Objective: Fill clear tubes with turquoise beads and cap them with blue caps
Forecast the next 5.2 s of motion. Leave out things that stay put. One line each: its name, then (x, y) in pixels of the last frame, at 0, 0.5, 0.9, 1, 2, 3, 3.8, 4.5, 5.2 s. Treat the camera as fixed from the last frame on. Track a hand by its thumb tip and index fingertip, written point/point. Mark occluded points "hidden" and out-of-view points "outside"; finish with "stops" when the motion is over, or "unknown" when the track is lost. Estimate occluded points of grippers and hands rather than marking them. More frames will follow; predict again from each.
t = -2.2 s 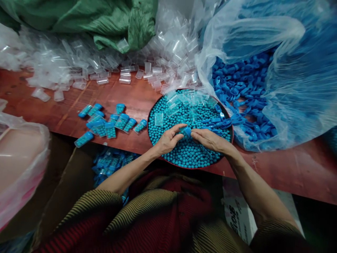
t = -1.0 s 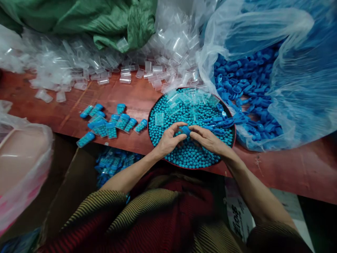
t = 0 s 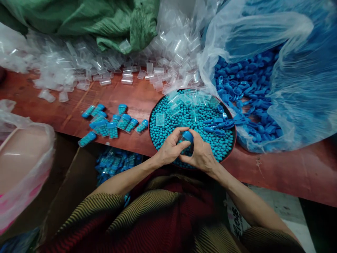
clear plastic tube: (186, 143) (184, 145) (133, 123) (131, 120) (143, 108) stops
blue cap: (187, 136) (184, 135) (138, 119) (135, 117) (137, 106) stops
clear plastic tube: hidden hidden (184, 128) (183, 126) (190, 135) (183, 132) (184, 133) (184, 135) (188, 134)
left hand: (190, 142)/(190, 131) (188, 138)/(185, 133) (138, 122)/(136, 114) (136, 121)/(132, 112) (184, 134)/(184, 133) (188, 135)/(185, 130) (189, 136)/(188, 130) (189, 133)/(189, 126) (192, 137)/(192, 122)
right hand: (178, 150)/(186, 129) (172, 150)/(183, 127) (189, 132)/(188, 121) (188, 130)/(185, 120) (199, 138)/(197, 135) (200, 133)/(199, 129) (193, 138)/(186, 127) (193, 136)/(188, 132) (196, 131)/(193, 122)

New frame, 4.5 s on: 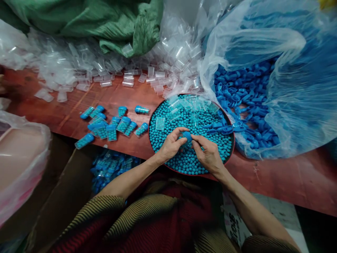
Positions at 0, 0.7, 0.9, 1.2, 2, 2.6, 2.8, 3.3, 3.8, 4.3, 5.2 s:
clear plastic tube: (184, 140) (188, 139) (187, 143) (187, 148) (130, 129) (130, 139) stops
blue cap: (186, 136) (190, 137) (189, 136) (188, 141) (133, 126) (130, 132) stops
clear plastic tube: hidden hidden hidden hidden hidden (188, 127) (187, 130) (182, 138) (184, 137) stops
blue cap: hidden hidden hidden hidden hidden hidden hidden hidden hidden (198, 137) (187, 131)
left hand: (189, 138)/(189, 131) (192, 142)/(193, 127) (190, 142)/(192, 128) (190, 144)/(190, 137) (138, 125)/(136, 117) (187, 133)/(190, 125) (191, 134)/(190, 132) (188, 134)/(183, 134) (190, 136)/(186, 134) (189, 134)/(187, 131) (190, 133)/(189, 127)
right hand: (193, 141)/(187, 137) (197, 136)/(193, 127) (179, 152)/(189, 127) (179, 152)/(188, 132) (182, 131)/(177, 122) (189, 129)/(190, 124) (191, 132)/(191, 129) (204, 142)/(203, 139) (206, 130)/(206, 127) (204, 134)/(205, 131) (194, 137)/(190, 132)

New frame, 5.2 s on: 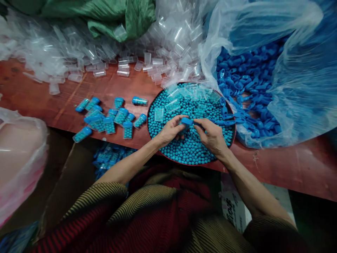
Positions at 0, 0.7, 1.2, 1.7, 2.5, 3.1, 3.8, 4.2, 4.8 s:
clear plastic tube: (184, 126) (185, 127) (186, 128) (192, 126) (188, 134) (190, 134) (140, 116) (134, 118) (126, 121)
blue cap: (187, 122) (187, 123) (187, 124) (193, 120) (187, 127) (192, 125) (145, 113) (140, 115) (132, 116)
left hand: (190, 124)/(189, 117) (190, 126)/(190, 115) (189, 126)/(188, 118) (198, 128)/(197, 112) (198, 129)/(191, 125) (198, 129)/(194, 121) (148, 119)/(145, 109) (143, 112)/(140, 101) (180, 125)/(181, 113)
right hand: (194, 127)/(189, 122) (194, 128)/(192, 128) (199, 125)/(196, 117) (182, 140)/(192, 111) (180, 143)/(185, 122) (182, 140)/(190, 118) (194, 122)/(196, 107) (175, 111)/(170, 101) (188, 120)/(187, 115)

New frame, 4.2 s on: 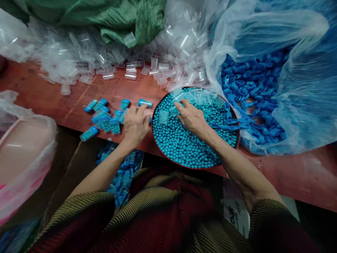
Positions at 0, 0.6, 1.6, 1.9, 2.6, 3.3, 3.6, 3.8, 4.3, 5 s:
clear plastic tube: (140, 119) (132, 121) stops
blue cap: (146, 116) (138, 117) stops
clear plastic tube: hidden (188, 121) (190, 131) (190, 130) (187, 131) (192, 131) (191, 129) (190, 128) (193, 129) (192, 130)
blue cap: hidden hidden hidden (204, 123) (200, 132) hidden hidden hidden (198, 126) (197, 127)
left hand: (149, 114)/(146, 103) (185, 128)/(185, 116) (195, 132)/(190, 128) (194, 132)/(192, 127) (193, 129)/(190, 126) (194, 134)/(193, 126) (194, 130)/(192, 123) (193, 128)/(191, 121) (194, 131)/(193, 125) (194, 132)/(195, 125)
right hand: (180, 114)/(175, 104) (192, 123)/(191, 118) (214, 126)/(214, 125) (205, 126)/(202, 119) (213, 130)/(213, 124) (196, 126)/(205, 124) (197, 125)/(201, 124) (194, 125)/(197, 124) (199, 127)/(196, 122) (198, 122)/(195, 126)

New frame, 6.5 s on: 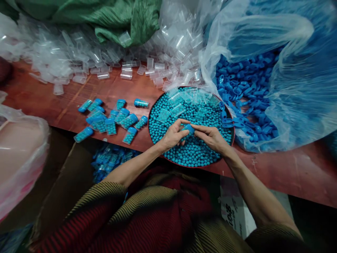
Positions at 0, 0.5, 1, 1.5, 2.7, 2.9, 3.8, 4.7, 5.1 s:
clear plastic tube: (186, 132) (185, 131) (185, 131) (188, 132) (187, 134) (186, 133) (136, 114) (142, 110) (142, 110)
blue cap: (189, 129) (187, 125) (187, 127) (190, 127) (188, 126) (188, 125) (140, 112) (136, 109) (136, 109)
clear plastic tube: (164, 115) (164, 115) (164, 115) (164, 115) (164, 115) (164, 115) (164, 115) (186, 129) hidden
left hand: (192, 131)/(190, 124) (191, 128)/(188, 123) (191, 129)/(188, 123) (194, 132)/(193, 117) (193, 128)/(190, 120) (194, 130)/(190, 121) (142, 114)/(141, 105) (159, 124)/(159, 119) (186, 134)/(187, 126)
right hand: (194, 132)/(187, 128) (192, 132)/(185, 123) (198, 131)/(199, 122) (182, 141)/(188, 121) (180, 143)/(191, 117) (180, 139)/(189, 119) (186, 133)/(184, 125) (192, 129)/(190, 121) (199, 114)/(199, 111)

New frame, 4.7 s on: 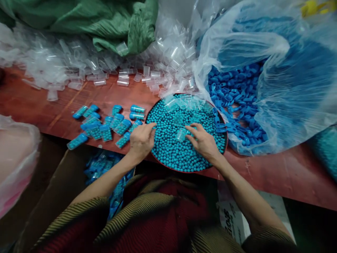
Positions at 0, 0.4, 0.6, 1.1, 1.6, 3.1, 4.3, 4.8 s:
left hand: (155, 130)/(156, 126) (182, 139)/(183, 132) (178, 130)/(179, 127) (184, 137)/(184, 132) (166, 128)/(165, 122) (177, 142)/(180, 132) (175, 142)/(181, 133) (177, 141)/(182, 127)
right hand: (188, 134)/(185, 126) (193, 119)/(194, 116) (200, 122)/(200, 124) (187, 133)/(188, 136) (183, 130)/(184, 122) (181, 128)/(179, 130) (174, 119)/(173, 113) (186, 126)/(182, 124)

